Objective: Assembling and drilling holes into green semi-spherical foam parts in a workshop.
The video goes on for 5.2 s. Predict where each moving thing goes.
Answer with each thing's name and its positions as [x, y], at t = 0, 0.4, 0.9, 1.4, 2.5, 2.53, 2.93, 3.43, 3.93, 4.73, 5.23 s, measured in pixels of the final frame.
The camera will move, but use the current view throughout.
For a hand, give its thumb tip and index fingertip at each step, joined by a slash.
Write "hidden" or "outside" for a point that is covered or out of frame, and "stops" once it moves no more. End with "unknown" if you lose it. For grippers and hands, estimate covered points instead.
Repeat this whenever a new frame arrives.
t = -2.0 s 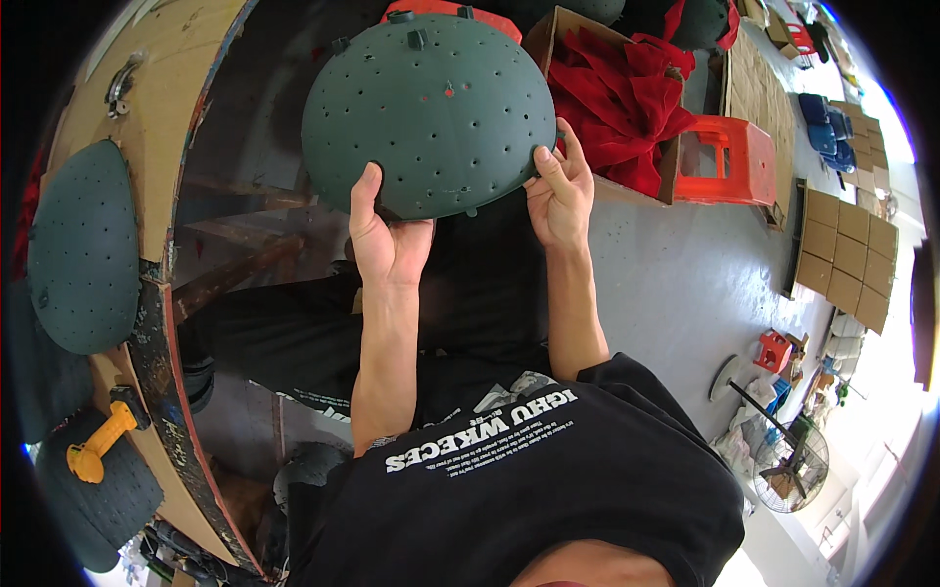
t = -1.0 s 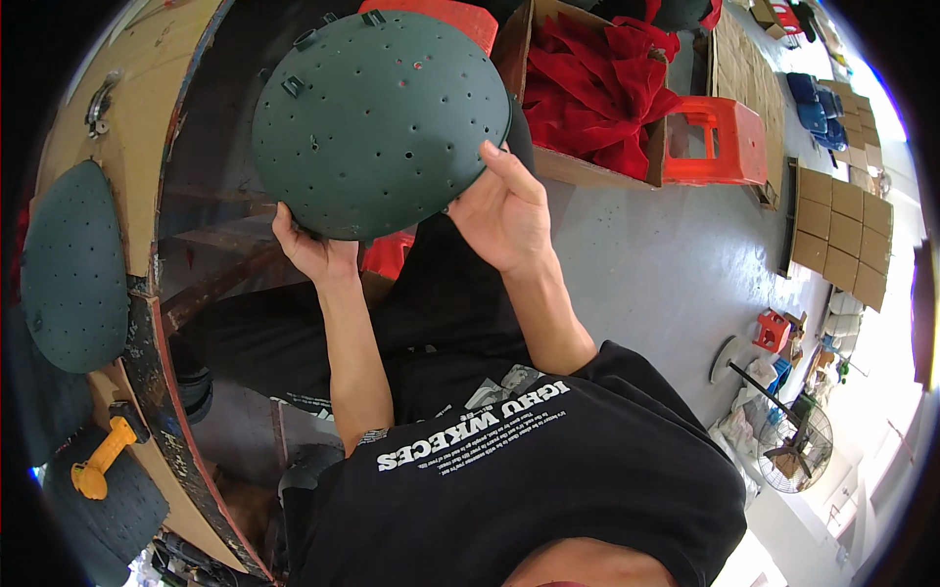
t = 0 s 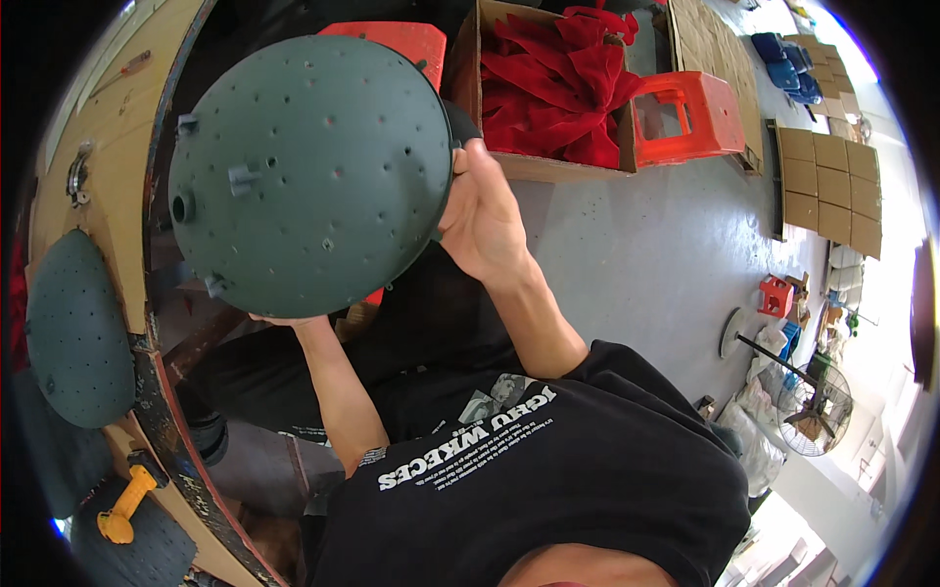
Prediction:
green perforated dome shell: [310, 176] [324, 194] [320, 227] [362, 253] [390, 295] [383, 298] [361, 291] [355, 293] [393, 210] [321, 158] [302, 171]
left hand: [248, 297]/[250, 251] [215, 292]/[224, 241] [213, 292]/[232, 243] [231, 291]/[259, 247] [273, 321]/[296, 273] [285, 346]/[287, 276] [329, 392]/[270, 264] [337, 390]/[277, 263] [321, 273]/[297, 205] [256, 226]/[266, 206] [253, 224]/[265, 205]
right hand: [474, 144]/[409, 142] [430, 251]/[418, 192] [452, 324]/[478, 165] [467, 345]/[466, 212] [518, 283]/[454, 244] [527, 276]/[460, 237] [403, 203]/[382, 67] [364, 195]/[322, 130] [544, 128]/[528, 105] [299, 30]/[299, 56] [337, 159]/[307, 130]

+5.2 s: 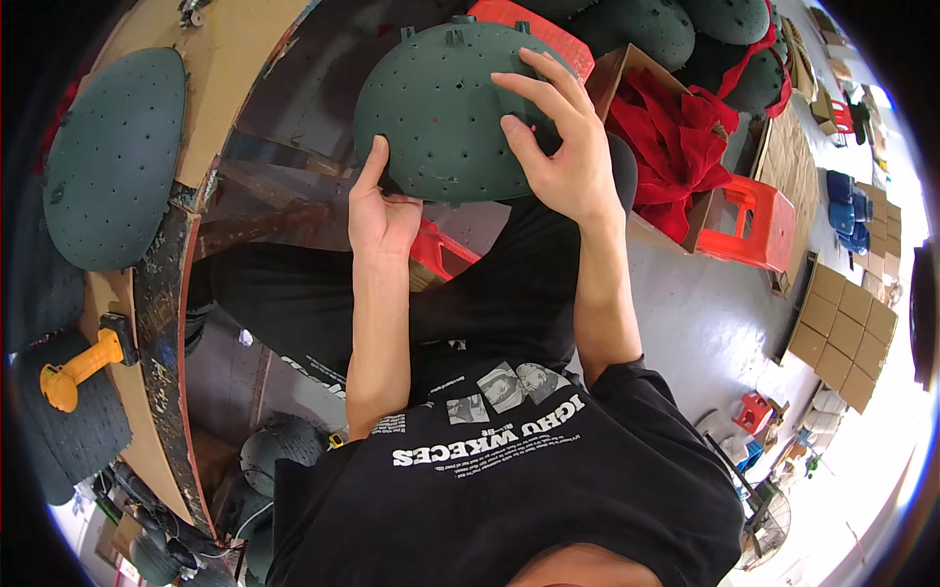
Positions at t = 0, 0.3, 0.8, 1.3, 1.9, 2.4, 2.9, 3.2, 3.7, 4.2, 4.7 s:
green perforated dome shell: [461, 113] [443, 117] [436, 118] [431, 117] [417, 135] [412, 139] [450, 136] [460, 129] [455, 116] stops
left hand: [376, 137]/[391, 125] [373, 145]/[389, 130] [373, 163]/[385, 143] [417, 205]/[419, 154] [376, 187]/[381, 172] [343, 173]/[365, 165] [362, 153]/[384, 152] [371, 143]/[391, 143] [371, 171]/[397, 146] [328, 158]/[360, 129] [338, 150]/[362, 131]
right hand: [510, 123]/[503, 82] [473, 156]/[477, 102] [473, 150]/[470, 108] [475, 143]/[462, 109] [470, 147]/[492, 98] [510, 104]/[501, 110] [491, 150]/[557, 123] [488, 148]/[571, 123] [530, 136]/[562, 138] [572, 138]/[541, 127] [563, 123]/[532, 115]

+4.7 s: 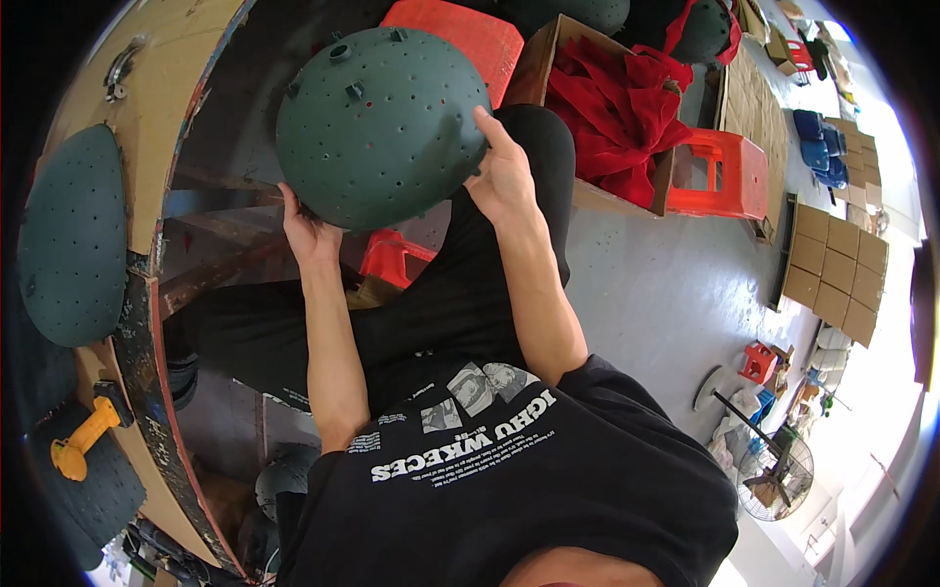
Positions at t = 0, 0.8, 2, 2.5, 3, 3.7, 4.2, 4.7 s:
green perforated dome shell: [383, 128] [386, 136] [397, 166] [393, 167] [365, 165] [366, 198] [382, 216] [370, 221]
right hand: [486, 110]/[456, 109] [522, 129]/[498, 132] [529, 129]/[483, 129] [470, 151]/[542, 123] [458, 190]/[496, 142] [517, 158]/[491, 155] [470, 167]/[489, 139] [497, 154]/[449, 157]

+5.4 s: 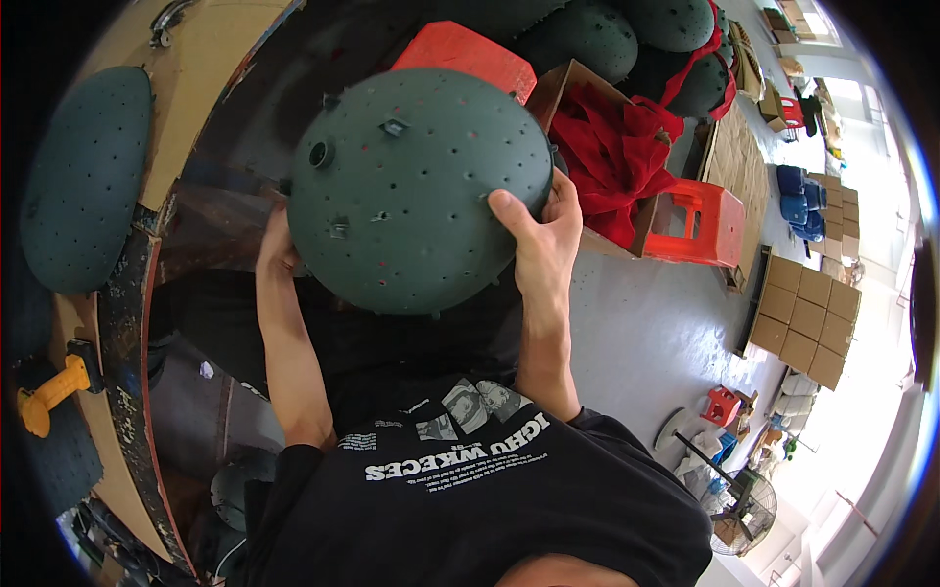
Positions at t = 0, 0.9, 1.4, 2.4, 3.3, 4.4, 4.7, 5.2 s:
green perforated dome shell: [420, 191] [375, 172] [402, 205] [421, 161] [433, 131] stops
left hand: [277, 185]/[302, 168] [297, 186]/[318, 172] [291, 200]/[311, 187] [289, 185]/[309, 181] [371, 188]/[392, 168] [377, 192]/[401, 177] [368, 189]/[386, 169] [407, 200]/[412, 175]
right hand: [488, 191]/[526, 160] [444, 255]/[488, 179] [480, 187]/[535, 139] [540, 158]/[516, 145] [481, 253]/[479, 240] [443, 218]/[460, 194] [451, 255]/[464, 231] [460, 278]/[470, 254]

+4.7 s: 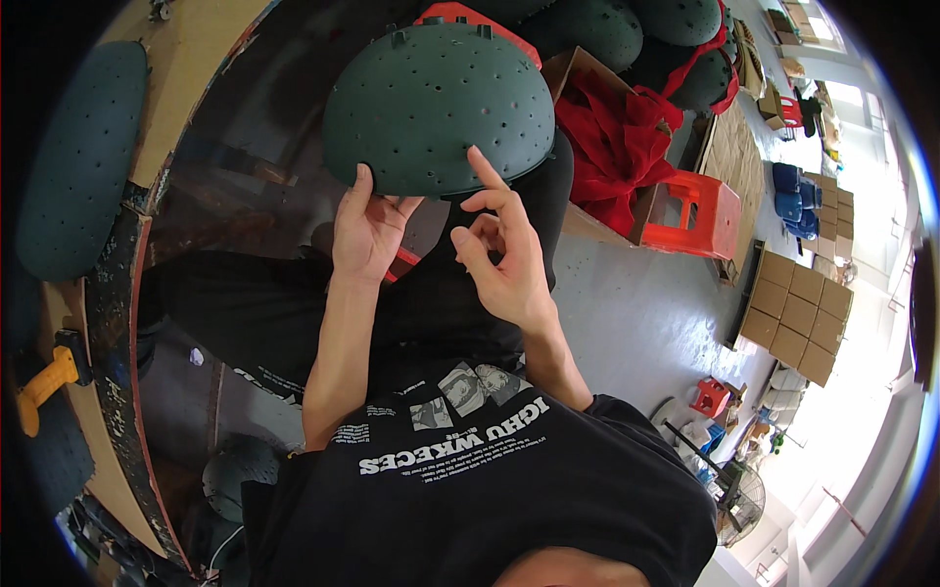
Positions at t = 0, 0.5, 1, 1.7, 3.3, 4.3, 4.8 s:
green perforated dome shell: [438, 112] [444, 111] [443, 115] [440, 116] [405, 118] [382, 126] [384, 133]
left hand: [371, 167]/[389, 147] [411, 179]/[417, 154] [409, 189]/[421, 170] [387, 201]/[392, 175] [404, 209]/[403, 183] [352, 172]/[356, 195] [309, 171]/[352, 183]
right hand: [457, 237]/[472, 212] [465, 260]/[477, 235] [433, 222]/[450, 190] [581, 81]/[580, 69] [496, 56]/[494, 47] [431, 51]/[435, 45] [438, 87]/[446, 61]

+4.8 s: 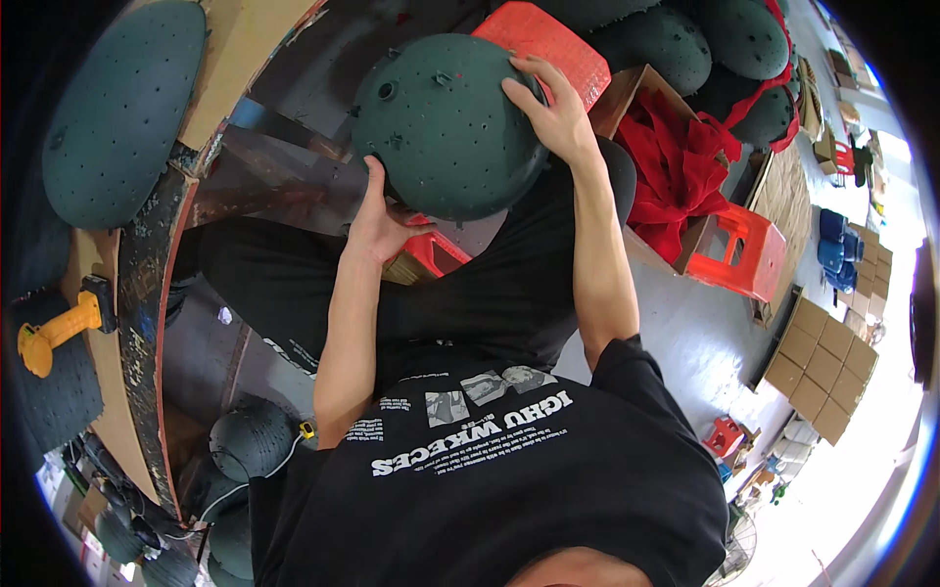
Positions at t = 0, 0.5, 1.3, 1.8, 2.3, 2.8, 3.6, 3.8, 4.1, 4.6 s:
green perforated dome shell: [448, 126] [516, 138] [531, 153] [547, 165] [544, 163] [536, 156] [531, 144] [535, 123] [519, 105] [513, 118]
left hand: [367, 153]/[409, 170] [401, 104]/[421, 127] [451, 89]/[442, 112] [484, 89]/[461, 113] [475, 89]/[467, 119] [459, 80]/[448, 98] [452, 89]/[411, 75] [446, 105]/[402, 47] [439, 153]/[371, 37] [434, 178]/[367, 63]
right hand: [509, 88]/[519, 62] [583, 224]/[609, 178] [612, 254]/[638, 212] [600, 265]/[620, 185] [588, 260]/[591, 177] [571, 268]/[562, 203] [610, 85]/[611, 69] [628, 100]/[636, 45] [627, 137]/[651, 39] [603, 146]/[634, 44]

